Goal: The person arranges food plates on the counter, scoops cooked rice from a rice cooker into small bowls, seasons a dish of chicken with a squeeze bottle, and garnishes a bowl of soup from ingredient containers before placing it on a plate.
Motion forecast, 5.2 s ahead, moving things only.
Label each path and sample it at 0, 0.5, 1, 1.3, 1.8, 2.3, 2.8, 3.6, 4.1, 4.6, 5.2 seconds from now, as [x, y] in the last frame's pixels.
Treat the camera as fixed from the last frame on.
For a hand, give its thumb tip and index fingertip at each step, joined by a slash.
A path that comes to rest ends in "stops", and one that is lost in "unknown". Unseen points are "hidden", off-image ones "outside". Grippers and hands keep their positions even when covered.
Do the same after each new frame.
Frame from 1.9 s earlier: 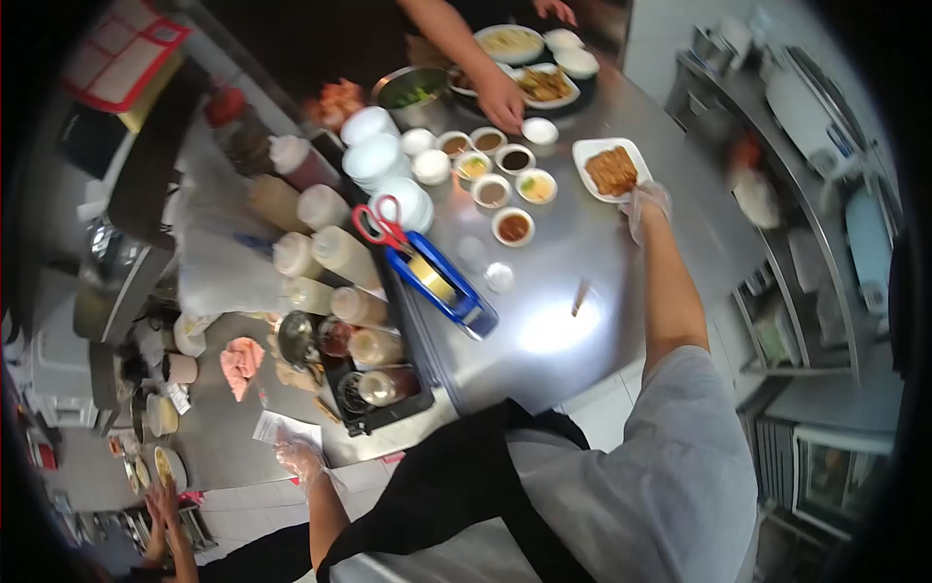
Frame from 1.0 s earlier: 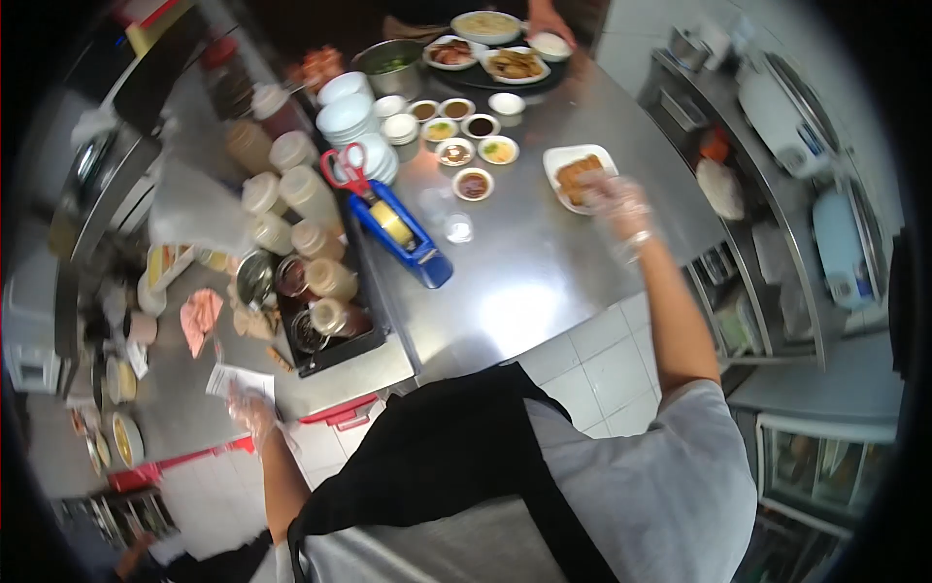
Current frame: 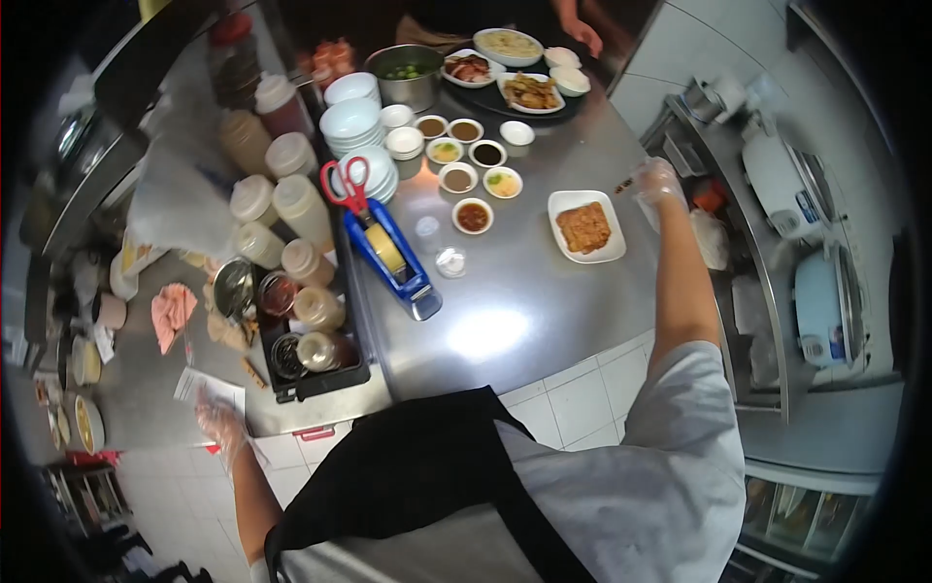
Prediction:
wooden clothespin: [625, 185] hidden hidden hidden hidden hidden [588, 143] stops
white paper order ticket: [210, 392] [211, 388] [172, 392] [118, 429] hidden hidden hidden hidden hidden hidden hidden
red pen: [188, 347] [188, 347] [188, 347] [188, 347] [188, 347] [188, 347] [188, 347] [188, 347] [162, 358] [129, 372] [184, 387]
left hand: [212, 393]/[197, 383] [216, 410]/[191, 385] [179, 423]/[144, 384] [138, 470]/[105, 420] [181, 503]/[155, 486] [188, 513]/[160, 499] [154, 474]/[131, 460] [159, 418]/[138, 390] [171, 414]/[146, 381] unknown
right hand: [641, 175]/[642, 171] [601, 152]/[615, 126] [164, 403]/[150, 384] [117, 417]/[100, 416] unknown

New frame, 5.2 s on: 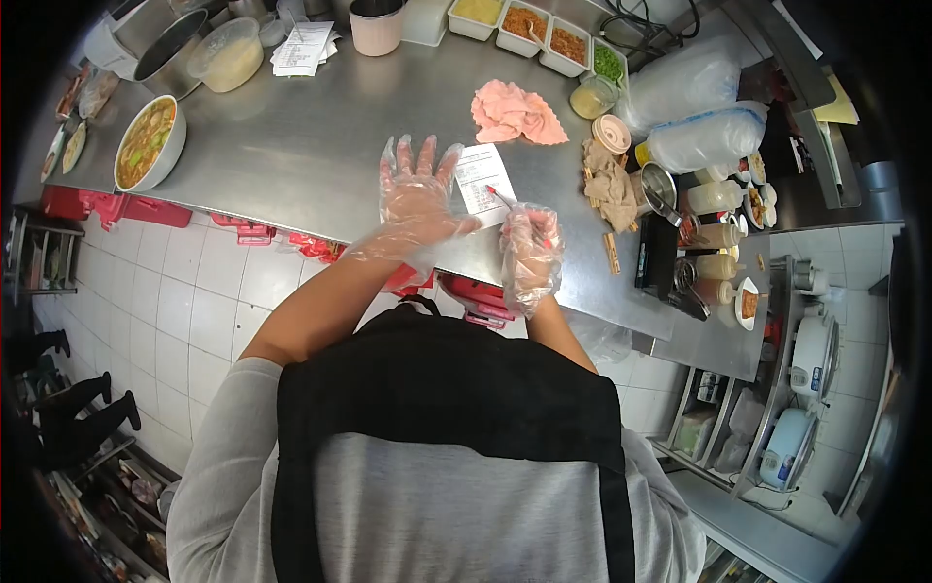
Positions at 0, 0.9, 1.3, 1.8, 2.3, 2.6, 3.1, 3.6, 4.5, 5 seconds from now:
red pen: [504, 200] [552, 193] [564, 175] [558, 185] [558, 185] [558, 185] [558, 185] [558, 185] hidden hidden
white bowl of soup: [150, 143] [150, 143] [147, 145] [162, 138] [207, 122] [260, 119] [350, 113] [378, 113] stops
left hand: [471, 221]/[455, 147] [430, 175]/[386, 119] [124, 186]/[131, 177] [110, 178]/[136, 160] [132, 156]/[172, 130] [167, 155]/[216, 121] [246, 170]/[296, 132] [372, 305]/[360, 279] [499, 552]/[499, 549] outside
right hand: [512, 220]/[514, 220] [544, 207]/[545, 195] [579, 210]/[598, 178] [553, 232]/[552, 208] [501, 178]/[509, 144] unknown

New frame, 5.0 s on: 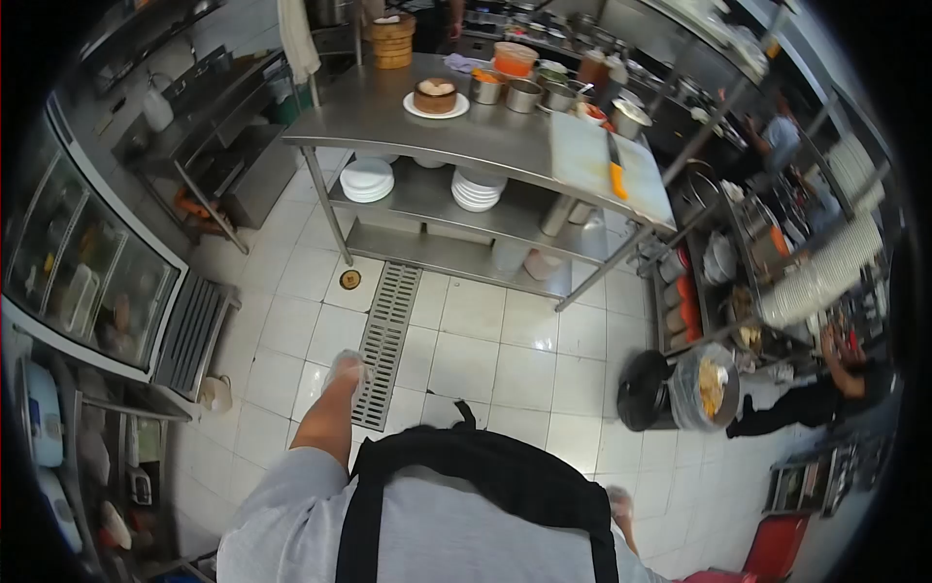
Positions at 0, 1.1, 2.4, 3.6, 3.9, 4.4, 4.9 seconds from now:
round white plate: hidden hidden [556, 162] outside outside outside outside
left hand: [357, 353]/[362, 359] [355, 178]/[352, 178] [584, 201]/[583, 203] outside outside outside unknown
right hand: [608, 491]/[609, 485] [522, 404]/[533, 414] [728, 265]/[732, 260] outside outside outside unknown

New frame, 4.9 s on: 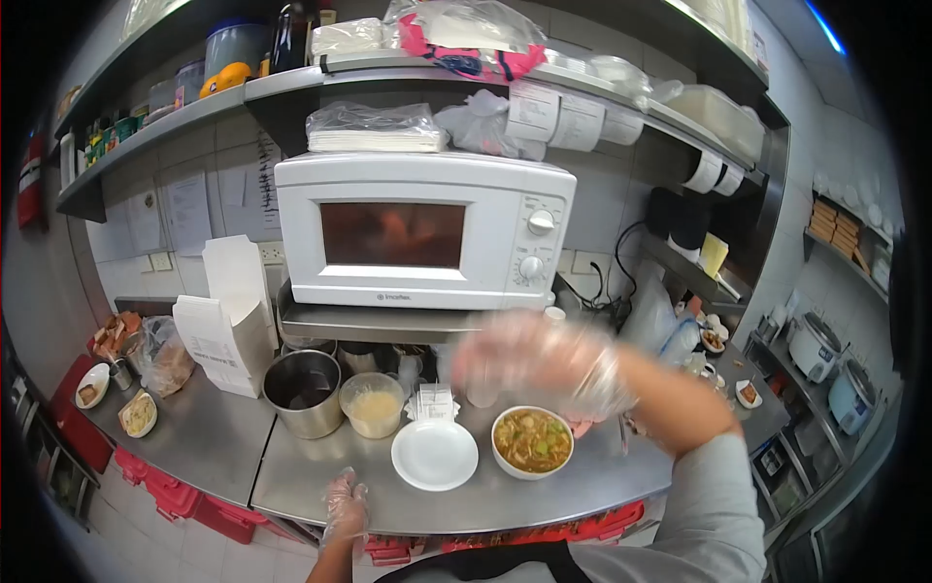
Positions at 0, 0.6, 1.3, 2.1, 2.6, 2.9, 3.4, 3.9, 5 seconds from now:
white paper napkin: hidden hidden hidden hidden [444, 33] [442, 33] [453, 58] [390, 251] [458, 456]
left hand: [362, 490]/[349, 477] [362, 485]/[346, 468] [364, 486]/[351, 471] [365, 487]/[350, 471] [366, 490]/[351, 472] [367, 490]/[350, 473] [365, 483]/[343, 468] [385, 298]/[406, 278] [355, 456]/[366, 428]
right hand: [467, 369]/[462, 374] [451, 44]/[453, 36] [480, 40]/[474, 42] [483, 22]/[478, 15] [460, 35]/[455, 27] [460, 40]/[463, 34] [493, 51]/[492, 42] [429, 328]/[409, 315] [468, 412]/[479, 398]

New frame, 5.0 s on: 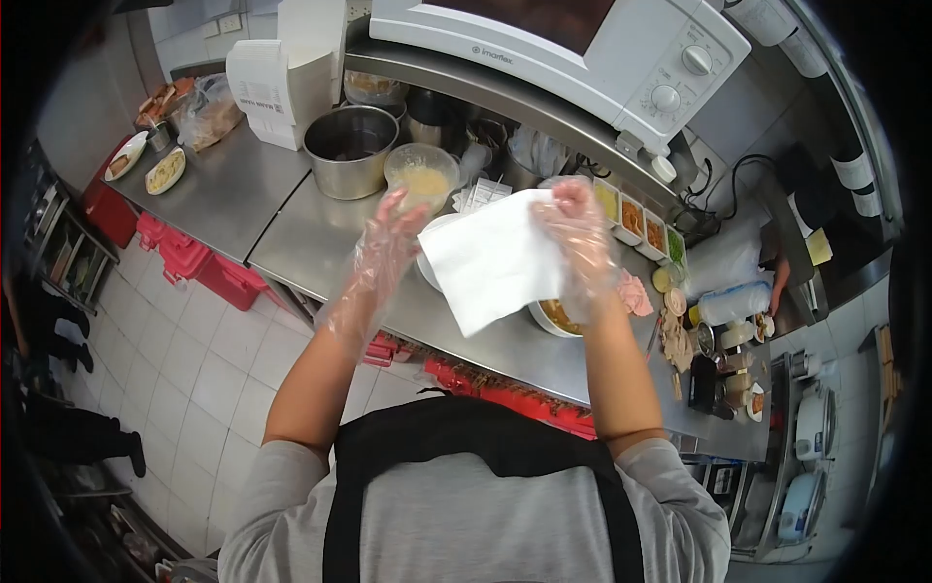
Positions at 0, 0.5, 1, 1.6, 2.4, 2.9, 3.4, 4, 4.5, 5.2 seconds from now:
white bowl of soup: [558, 313] [558, 313] [558, 313] [555, 285] [470, 246] [480, 250] [540, 281] [615, 318] [624, 323] [624, 323]
round white plate: [428, 270] [428, 270] [428, 270] [428, 270] [467, 267] [485, 266] [542, 301] [611, 334] stops
white paper napkin: [495, 258] [467, 252] [473, 254] [473, 254] hidden hidden hidden hidden hidden hidden
left hand: [371, 213]/[400, 191] [443, 249]/[429, 218] [526, 331]/[506, 266] [562, 322]/[531, 250] [473, 272]/[458, 213] [449, 230]/[454, 227] [509, 275]/[495, 261] [610, 326]/[586, 308] [597, 337]/[576, 321] [560, 326]/[550, 303]
right hand: [534, 206]/[554, 197] [550, 209]/[569, 193] [646, 284]/[630, 270] [619, 255]/[590, 248] [527, 225]/[507, 218] [538, 262]/[520, 261] [596, 295]/[580, 294] [683, 294]/[682, 293] [674, 253]/[671, 248] [682, 263]/[678, 257]

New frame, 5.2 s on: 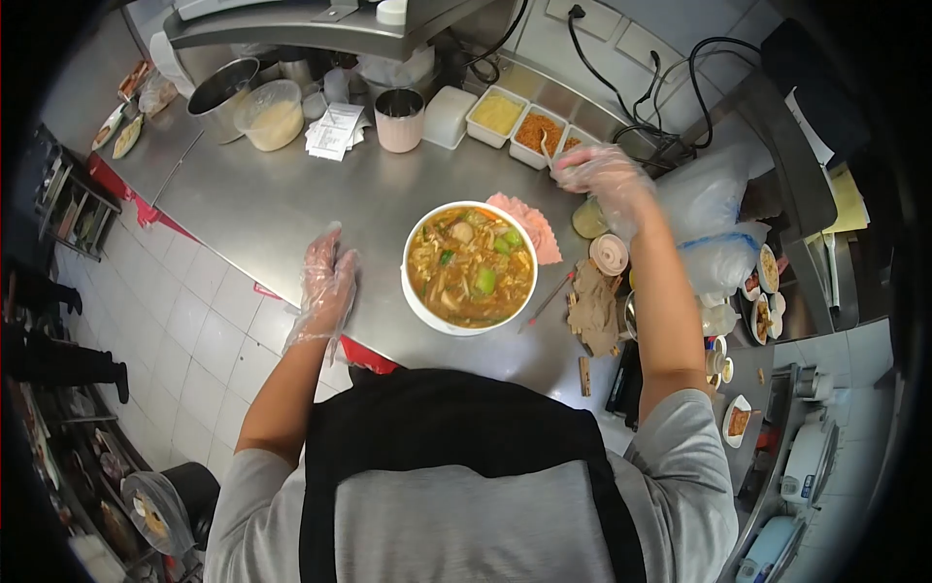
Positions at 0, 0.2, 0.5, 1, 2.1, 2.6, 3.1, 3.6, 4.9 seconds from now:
white bowl of soup: [470, 265] [470, 265] [470, 265] [470, 265] [470, 265] [472, 267] [472, 312] [579, 487] [806, 384]
round white plate: [459, 281] [459, 281] [459, 281] [459, 281] [459, 281] [452, 282] [446, 321] [545, 485] [787, 395]
pinch of chopped green onions: hidden [498, 216] [461, 265] stops
left hand: [350, 257]/[339, 228] [350, 258]/[337, 230] [351, 263]/[338, 230] [352, 259]/[334, 224] [397, 222]/[396, 212] [440, 201]/[452, 228] [430, 252]/[451, 250] [591, 483]/[592, 445] [813, 360]/[802, 339]
right hand: [570, 179]/[564, 169] [508, 220]/[500, 215] [487, 242]/[476, 232] [576, 162]/[572, 149] [479, 269]/[484, 227] [506, 323]/[525, 307] [530, 369]/[524, 357] [623, 516]/[607, 493] [824, 404]/[812, 390]

